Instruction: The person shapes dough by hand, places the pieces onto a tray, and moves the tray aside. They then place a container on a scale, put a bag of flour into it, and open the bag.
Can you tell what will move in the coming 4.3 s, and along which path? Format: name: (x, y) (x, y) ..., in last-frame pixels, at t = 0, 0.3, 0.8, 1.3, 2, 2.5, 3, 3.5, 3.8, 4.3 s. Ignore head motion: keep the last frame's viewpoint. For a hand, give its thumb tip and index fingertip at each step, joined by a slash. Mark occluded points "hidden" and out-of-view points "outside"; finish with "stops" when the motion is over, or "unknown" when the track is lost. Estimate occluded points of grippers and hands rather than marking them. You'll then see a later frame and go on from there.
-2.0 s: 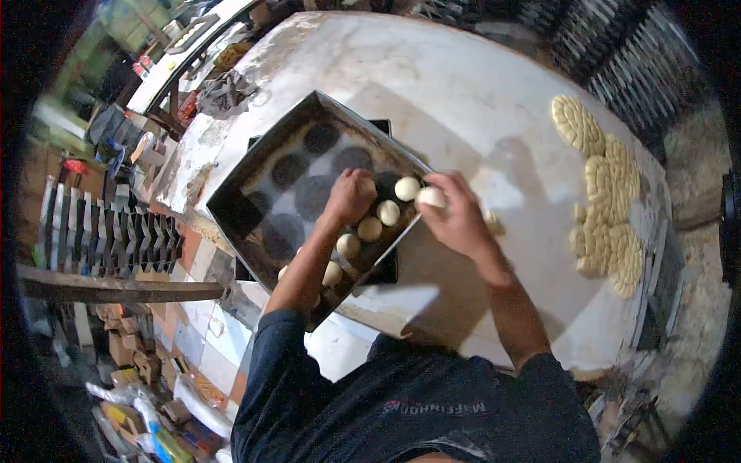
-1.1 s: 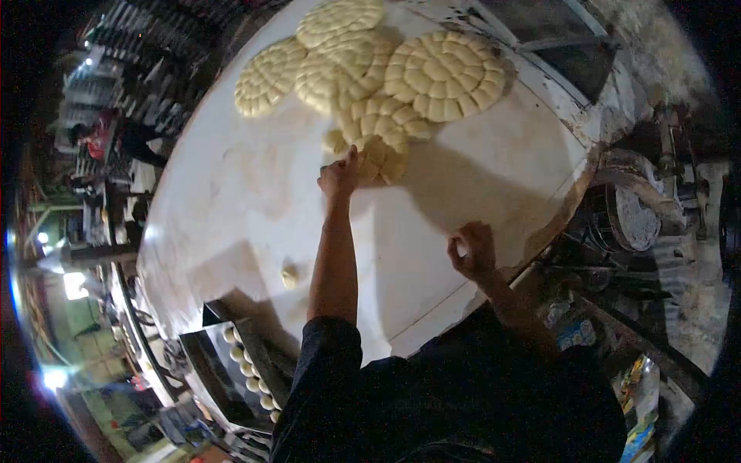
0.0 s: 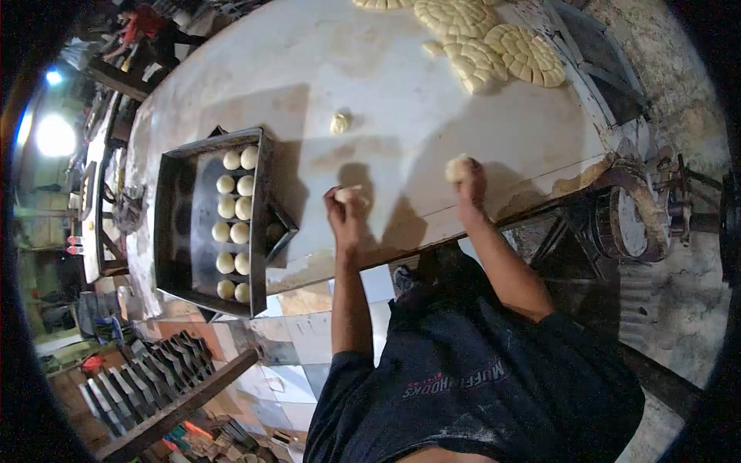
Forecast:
dough ball: (347, 196) (347, 191) (349, 188) (352, 184) hidden hidden hidden hidden (207, 288) (207, 288)
dough ball: (457, 170) (500, 174) (488, 155) (475, 137) (331, 156) (208, 263) stops
dough ball: hidden hidden hidden hidden hidden hidden hidden (420, 87) (395, 153) (375, 205)
dough ball: hidden hidden hidden hidden hidden hidden hidden hidden (402, 159) (447, 178)
left hand: (351, 191)/(346, 186) (363, 186)/(345, 172) (382, 179)/(374, 171) (362, 173)/(355, 164) (217, 260)/(202, 246) (201, 263)/(177, 255) (455, 82)/(439, 77) (431, 82)/(411, 83) (400, 147)/(395, 143) (376, 212)/(363, 199)
right hand: (460, 157)/(461, 157) (491, 167)/(497, 161) (481, 153)/(480, 145) (470, 123)/(471, 119) (308, 153)/(312, 154) (228, 213)/(222, 208) (494, 142)/(498, 139) (491, 126)/(495, 125) (451, 147)/(457, 150) (450, 169)/(450, 163)

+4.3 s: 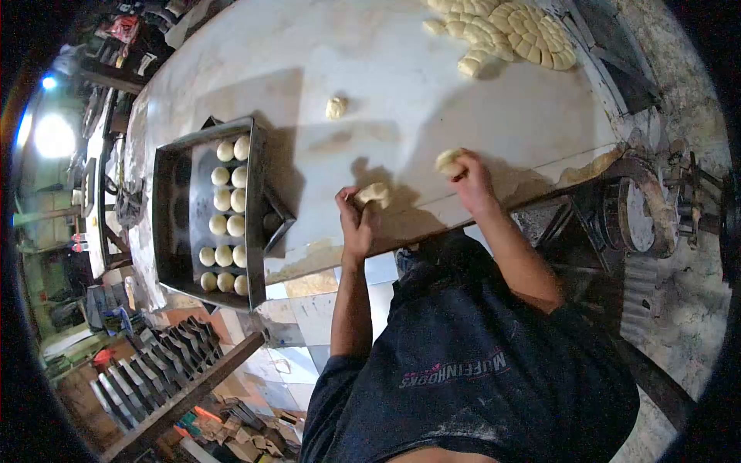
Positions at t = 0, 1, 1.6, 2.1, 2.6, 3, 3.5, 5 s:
dough ball: (373, 194) (378, 133) (267, 181) (198, 222) stops
dough ball: (449, 163) hidden (449, 128) (273, 154) (205, 202) stops
left hand: (374, 201)/(359, 188) (388, 123)/(373, 120) (393, 160)/(384, 145) (203, 222)/(189, 214) (192, 210)/(168, 202) (476, 80)/(468, 63) (476, 85)/(459, 79) (393, 182)/(390, 170)
right hand: (452, 156)/(452, 148) (436, 120)/(438, 113) (433, 126)/(433, 120) (237, 174)/(236, 159) (285, 139)/(281, 128) (495, 115)/(501, 112) (526, 111)/(529, 111) (495, 150)/(494, 141)

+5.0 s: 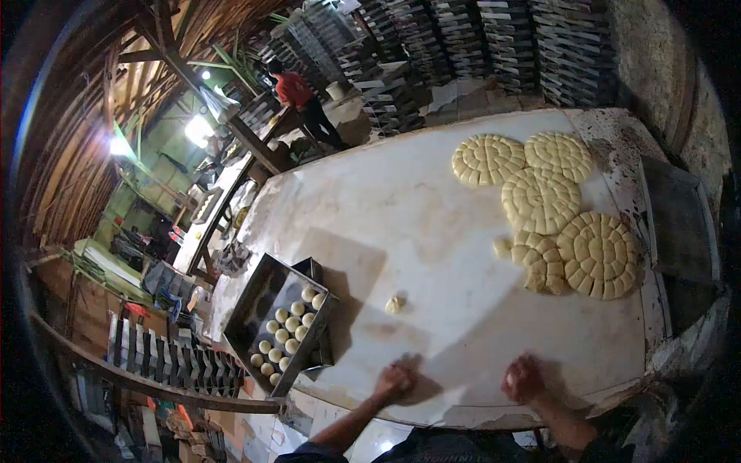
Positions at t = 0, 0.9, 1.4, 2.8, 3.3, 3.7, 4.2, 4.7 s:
dough ball: hidden (505, 353) (324, 301) hidden (299, 286) stops
dough ball: hidden hidden hidden (500, 293) (420, 371) (378, 379) hidden hidden
dough ball: hidden hidden hidden hidden (451, 371) (512, 381) hidden hidden
left hand: (412, 374)/(415, 365) (434, 370)/(436, 356) (295, 299)/(293, 289) (517, 290)/(503, 278) (428, 369)/(429, 362) (384, 376)/(382, 366) (432, 370)/(427, 363) (416, 361)/(415, 355)
right hand: (505, 377)/(508, 370) (480, 352)/(486, 349) (288, 307)/(285, 293) (547, 345)/(551, 346) (436, 373)/(452, 370) (500, 380)/(510, 376) (478, 379)/(481, 372) (490, 359)/(492, 355)

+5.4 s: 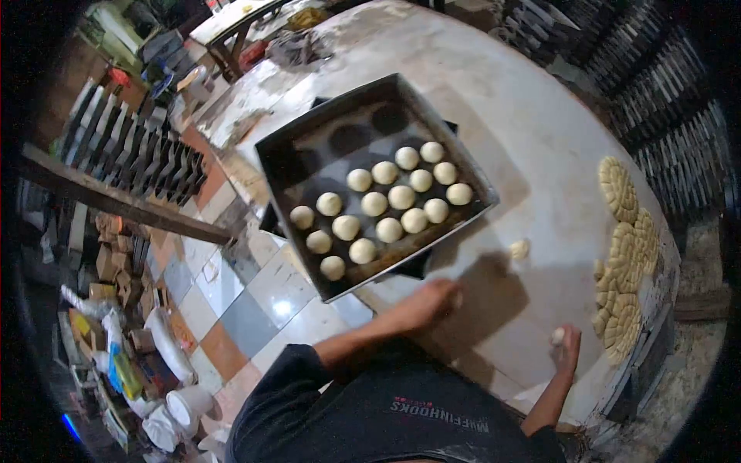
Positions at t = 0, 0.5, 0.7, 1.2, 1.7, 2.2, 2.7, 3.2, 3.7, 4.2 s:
dough ball: (455, 299) hidden hidden hidden hidden (294, 194) stops
dough ball: (559, 336) (315, 183) hidden hidden hidden (317, 183) stops
dough ball: hidden hidden hidden hidden (570, 290) (498, 323) (479, 317) hidden hidden hidden
dough ball: hidden hidden hidden hidden (561, 293) (508, 332) (531, 385) (539, 372) (546, 358) (549, 347)
left hand: (448, 302)/(456, 286) (298, 195)/(294, 186) (349, 201)/(338, 169) (582, 303)/(582, 289) (578, 292)/(572, 281) (500, 322)/(505, 312) (483, 326)/(493, 305) (490, 341)/(503, 330) (490, 323)/(495, 317) (478, 331)/(495, 321)
right hand: (562, 319)/(557, 322) (315, 190)/(313, 173) (404, 210)/(410, 200) (569, 365)/(572, 366) (576, 364)/(579, 367) (515, 335)/(517, 330) (541, 378)/(549, 375) (530, 367)/(535, 363) (553, 351)/(557, 349) (550, 344)/(551, 344)

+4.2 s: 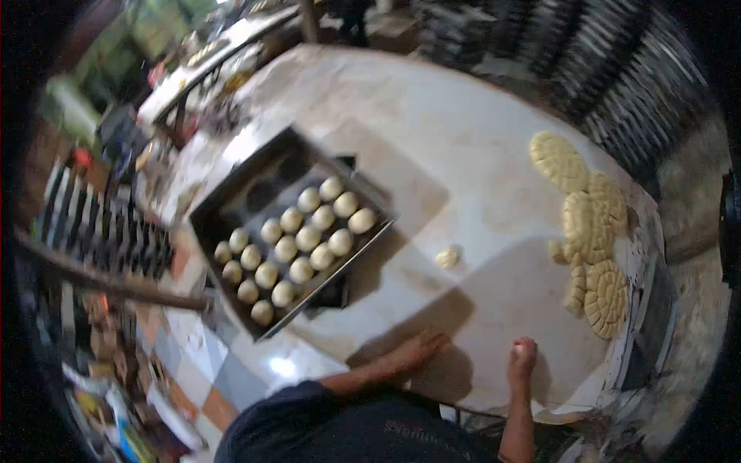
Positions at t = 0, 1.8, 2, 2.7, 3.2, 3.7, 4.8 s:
dough ball: (518, 345) hidden hidden (277, 204) stops
dough ball: hidden (559, 261) (531, 279) (410, 325) hidden hidden (314, 190)
dough ball: hidden hidden (535, 268) (453, 344) (512, 361) hidden (457, 270)
left hand: (430, 347)/(445, 334) (581, 251)/(572, 257) (547, 271)/(535, 274) (418, 328)/(411, 303) (463, 302)/(454, 280) (452, 294)/(450, 278) (312, 208)/(316, 184)
right hand: (516, 342)/(518, 341) (553, 354)/(560, 354) (554, 353)/(558, 355) (459, 351)/(472, 344) (525, 342)/(532, 344) (528, 325)/(533, 324) (455, 257)/(451, 257)

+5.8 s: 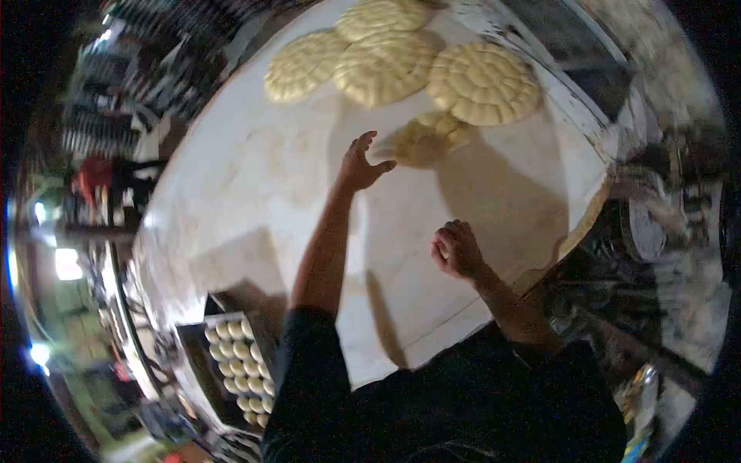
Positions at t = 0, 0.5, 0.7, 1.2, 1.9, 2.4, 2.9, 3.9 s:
dough ball: hidden (399, 222) (353, 296) (348, 360) hidden hidden hidden (232, 413)
dough ball: hidden hidden (370, 293) (430, 320) hidden hidden (414, 246) (239, 412)
left hand: (391, 163)/(371, 132) (412, 214)/(407, 209) (367, 291)/(368, 278) (350, 359)/(341, 357) (394, 299)/(387, 293) (390, 299)/(380, 287) (388, 302)/(389, 292) (221, 434)/(207, 431)
right hand: (439, 240)/(444, 237) (441, 189)/(431, 166) (419, 218)/(418, 194) (417, 335)/(419, 322) (425, 296)/(425, 287) (422, 263)/(420, 254) (395, 255)/(397, 248) (225, 409)/(216, 402)

